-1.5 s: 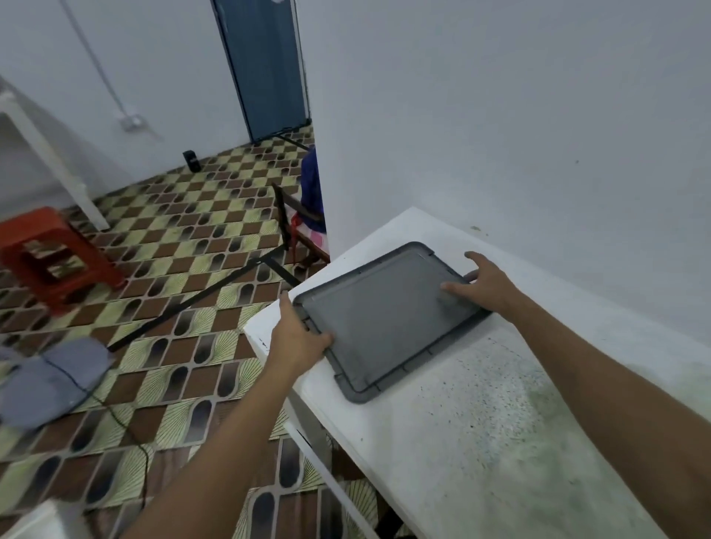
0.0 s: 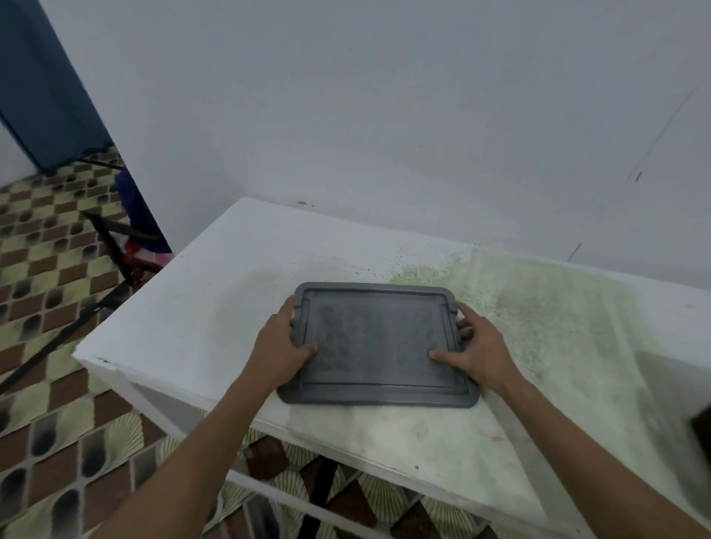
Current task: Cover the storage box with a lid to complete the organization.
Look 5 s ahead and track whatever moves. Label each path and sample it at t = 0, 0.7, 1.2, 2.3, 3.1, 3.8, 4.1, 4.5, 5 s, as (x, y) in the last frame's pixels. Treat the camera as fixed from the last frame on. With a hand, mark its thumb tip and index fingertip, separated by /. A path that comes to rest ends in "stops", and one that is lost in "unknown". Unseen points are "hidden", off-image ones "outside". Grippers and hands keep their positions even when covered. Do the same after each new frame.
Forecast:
gray plastic lid: (378, 343) outside outside outside outside outside (642, 371) (431, 308) (404, 302)
brown storage box: (703, 429) (703, 429) (703, 429) (703, 429) (638, 461) (561, 426) (484, 391) (403, 369) (404, 373)
left hand: (322, 343)/(294, 293) outside/(690, 258) outside outside outside outside (574, 384)/(517, 319) (370, 317)/(350, 269) (348, 340)/(329, 274)
right hand: (428, 354)/(448, 305) outside outside outside outside outside outside (482, 356)/(511, 315) (447, 360)/(495, 319)

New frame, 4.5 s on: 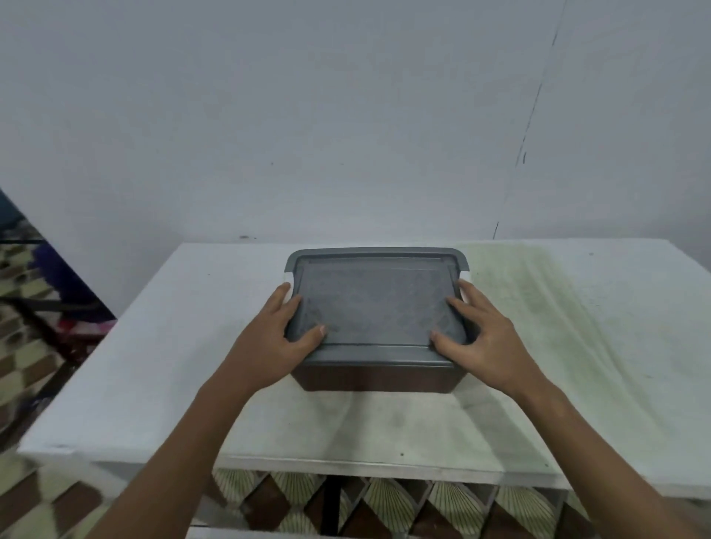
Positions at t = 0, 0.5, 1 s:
gray plastic lid: (378, 304) (352, 304) (363, 235)
brown storage box: (378, 372) (358, 372) (366, 288)
left hand: (324, 326)/(298, 287) (307, 351)/(279, 296) (332, 260)/(304, 235)
right hand: (429, 335)/(447, 294) (398, 345)/(434, 300) (396, 259)/(422, 238)

